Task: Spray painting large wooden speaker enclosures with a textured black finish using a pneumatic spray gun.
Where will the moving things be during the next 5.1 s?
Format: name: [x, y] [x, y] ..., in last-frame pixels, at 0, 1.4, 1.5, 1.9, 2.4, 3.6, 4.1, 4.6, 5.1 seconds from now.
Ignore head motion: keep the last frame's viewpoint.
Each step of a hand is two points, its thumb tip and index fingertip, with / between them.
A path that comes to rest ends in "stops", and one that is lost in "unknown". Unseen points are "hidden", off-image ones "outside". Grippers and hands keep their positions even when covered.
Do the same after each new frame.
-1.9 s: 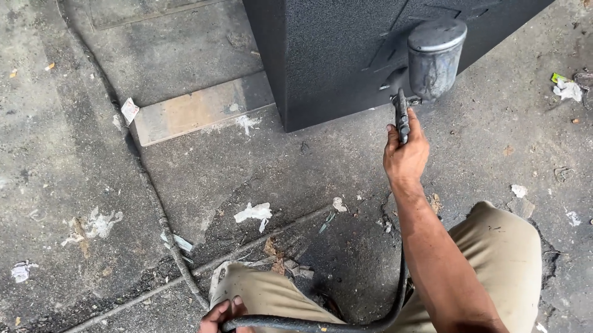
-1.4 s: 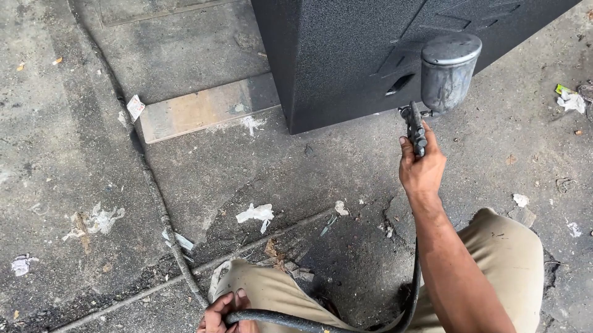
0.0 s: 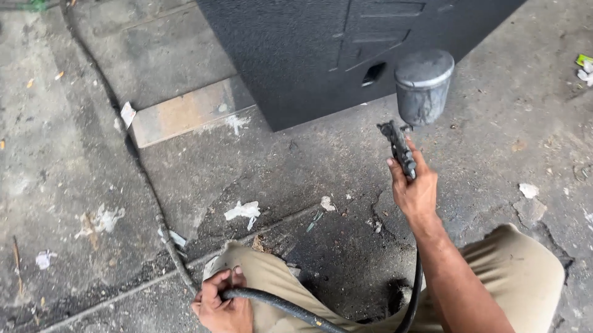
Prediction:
metal spray gun with paint cup: [395, 139] [437, 132] [455, 127] [502, 111] [395, 157] [497, 122] [502, 124] [348, 171] [355, 159]
black rubber air hose: [287, 307] [311, 303] [310, 297] [321, 291] [298, 299] [433, 276] [425, 273] [379, 279] [358, 282]
left hand: [241, 270]/[230, 273] [255, 266]/[245, 269] [257, 264]/[245, 267] [274, 269]/[261, 273] [263, 232]/[249, 256] [419, 230]/[396, 226] [425, 227]/[398, 229] [392, 243]/[364, 245] [367, 243]/[342, 247]
right hand: [391, 161]/[407, 143] [427, 150]/[435, 146] [443, 143]/[453, 144] [484, 125]/[507, 117] [389, 182]/[398, 174] [478, 140]/[489, 141] [487, 145]/[497, 140] [349, 201]/[356, 185] [352, 192]/[359, 174]

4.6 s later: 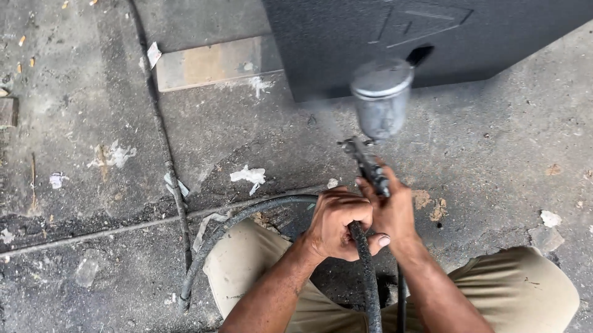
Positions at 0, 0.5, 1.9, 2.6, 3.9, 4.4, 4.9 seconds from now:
metal spray gun with paint cup: [361, 155] [372, 144] [439, 150] [362, 160] [359, 171] [370, 149] [358, 148]
black rubber air hose: [367, 268] [345, 266] [353, 269] [330, 266] [370, 274] [365, 273] [363, 273]
left hand: [389, 236]/[360, 232] [364, 230]/[336, 229] [376, 227]/[346, 225] [333, 200]/[334, 184] [377, 222]/[394, 197] [361, 225]/[362, 219] [371, 231]/[357, 236]
right hand: [355, 187]/[367, 172] [361, 178]/[373, 161] [427, 183]/[445, 167] [359, 196]/[359, 181] [371, 220]/[374, 204] [360, 172]/[361, 198] [350, 172]/[341, 187]

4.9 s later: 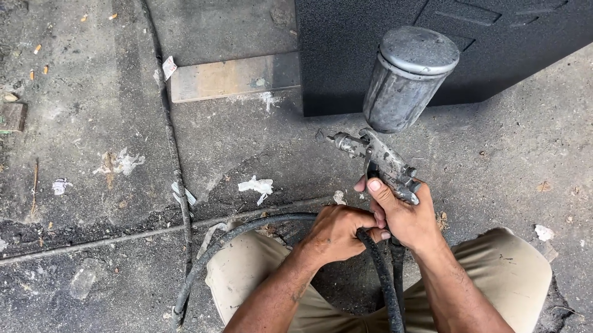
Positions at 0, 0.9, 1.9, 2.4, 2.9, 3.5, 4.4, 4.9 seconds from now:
metal spray gun with paint cup: [378, 154] [420, 150] outside [449, 158] [371, 149] [536, 139] [410, 156] [367, 146]
black rubber air hose: [383, 273] [373, 271] [414, 277] [417, 276] [372, 272] [382, 265] [376, 260] [341, 258]
left hand: [389, 233]/[375, 237] [379, 221]/[375, 224] [412, 219]/[411, 208] [428, 235]/[422, 235] [376, 224]/[376, 224] [382, 212]/[388, 211] [387, 194]/[384, 195] [350, 196]/[350, 195]
right hand: [371, 176]/[360, 190] [409, 175]/[410, 188] [576, 145]/[559, 159] [435, 170]/[419, 190] [372, 175]/[370, 179] [509, 158]/[503, 173] [400, 182]/[407, 177] [365, 182]/[369, 181]

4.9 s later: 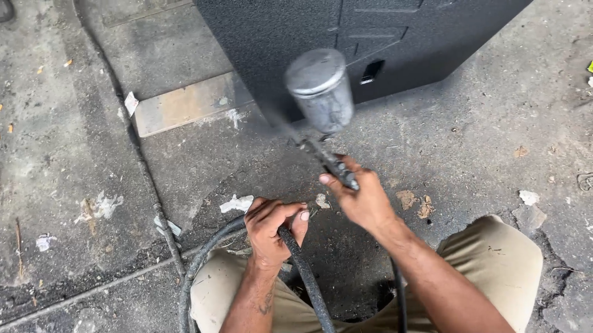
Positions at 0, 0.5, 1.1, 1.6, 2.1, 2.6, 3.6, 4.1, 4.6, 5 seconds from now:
metal spray gun with paint cup: [321, 154] [521, 109] [448, 134] [301, 164] [477, 125] outside [357, 149] outside [524, 112] [323, 160]
black rubber air hose: [307, 276] [343, 271] [330, 272] [298, 278] [324, 270] [346, 267] [293, 277] [328, 266] [320, 267] [287, 275]
left hand: [306, 210]/[307, 208] [331, 208]/[329, 206] [327, 203]/[324, 206] [300, 205]/[302, 207] [321, 203]/[319, 204] [330, 199]/[326, 201] [293, 198]/[300, 203] [318, 199]/[313, 203] [316, 198]/[314, 202] [293, 198]/[297, 203]
right hand: [324, 190]/[329, 188] [498, 127]/[513, 122] [433, 163]/[449, 149] [308, 200]/[309, 176] [458, 153]/[471, 139] [580, 100]/outside [355, 193]/[363, 166] [563, 115]/[581, 112] [495, 141]/[512, 143] [331, 211]/[336, 185]

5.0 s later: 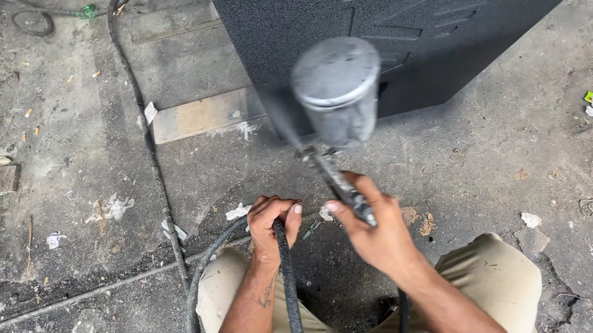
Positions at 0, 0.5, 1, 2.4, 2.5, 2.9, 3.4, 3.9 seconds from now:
metal spray gun with paint cup: [326, 167] [436, 143] outside [555, 133] outside outside [331, 170] [454, 143]
black rubber air hose: [288, 276] [306, 267] [333, 263] [311, 260] [315, 258] [319, 259] [284, 264] [296, 261]
left hand: [297, 202]/[301, 208] [310, 199]/[312, 204] [322, 202]/[317, 204] [314, 199]/[310, 200] [315, 198]/[310, 198] [316, 196]/[312, 199] [301, 196]/[300, 200] [305, 197]/[304, 199]
right hand: [332, 215]/[338, 191] [421, 181]/[434, 169] outside [524, 159]/[544, 166] [565, 142]/outside [587, 134]/outside [337, 219]/[344, 199] [439, 188]/[456, 175]

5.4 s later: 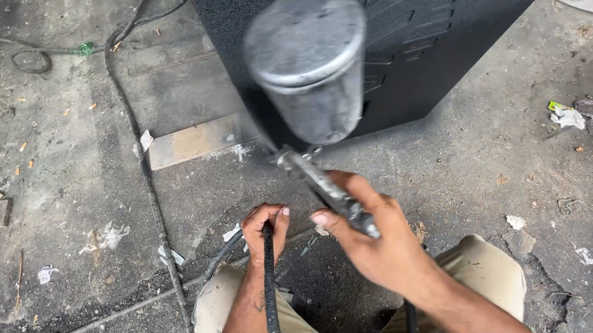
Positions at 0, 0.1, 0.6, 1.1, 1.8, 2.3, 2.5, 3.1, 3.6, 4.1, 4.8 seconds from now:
metal spray gun with paint cup: [310, 174] [355, 162] outside [547, 135] [381, 153] outside outside [323, 176] [561, 117] outside [310, 172]
black rubber air hose: [270, 277] [277, 276] [316, 266] [300, 266] [275, 261] [309, 261] [313, 259] [271, 272] [293, 264] [314, 257] [259, 263]
left hand: [286, 209]/[287, 213] [290, 209]/[291, 215] [306, 208]/[303, 209] [304, 205]/[303, 209] [290, 206]/[291, 209] [303, 209]/[300, 207] [304, 207]/[302, 207] [291, 207]/[291, 212] [298, 208]/[297, 209] [306, 206]/[303, 206] [284, 201]/[285, 207]
right hand: [319, 224]/[323, 203] [354, 209]/[359, 182] outside [507, 176]/[539, 176] [380, 208]/[392, 198] outside outside [332, 235]/[340, 212] [516, 164]/[548, 158] outside [318, 235]/[323, 214]

